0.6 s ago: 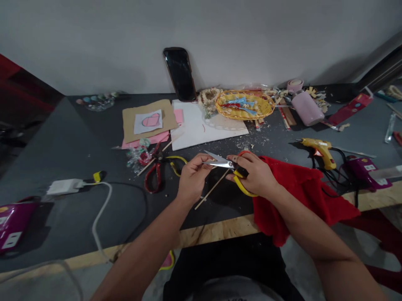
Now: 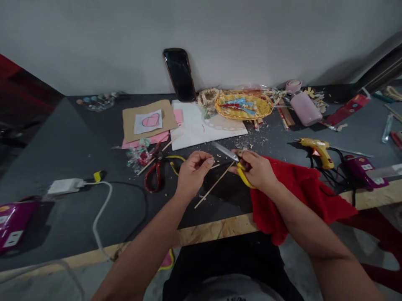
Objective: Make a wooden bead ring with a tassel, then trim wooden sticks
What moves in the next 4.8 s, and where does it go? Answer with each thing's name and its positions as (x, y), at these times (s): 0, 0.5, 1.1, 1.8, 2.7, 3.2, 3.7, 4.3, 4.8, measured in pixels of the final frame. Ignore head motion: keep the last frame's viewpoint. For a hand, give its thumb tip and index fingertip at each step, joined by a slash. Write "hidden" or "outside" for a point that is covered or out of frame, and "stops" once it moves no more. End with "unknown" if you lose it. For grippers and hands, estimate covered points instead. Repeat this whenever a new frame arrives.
scissors with yellow and red handles: (237, 160) (242, 154) (239, 154) (233, 160) (232, 167) (231, 166) (230, 162) (231, 163) (240, 156)
left hand: (213, 159)/(213, 161) (213, 159)/(215, 159) (210, 168)/(211, 169) (220, 162)/(223, 161) (216, 163)/(219, 164) (216, 163)/(218, 168) (214, 160)/(217, 158) stops
right hand: (229, 169)/(231, 155) (233, 163)/(235, 150) (233, 163)/(234, 151) (228, 173)/(227, 153) (225, 182)/(225, 161) (225, 179)/(226, 161) (227, 173)/(229, 154) (225, 174)/(227, 155) (231, 168)/(233, 150)

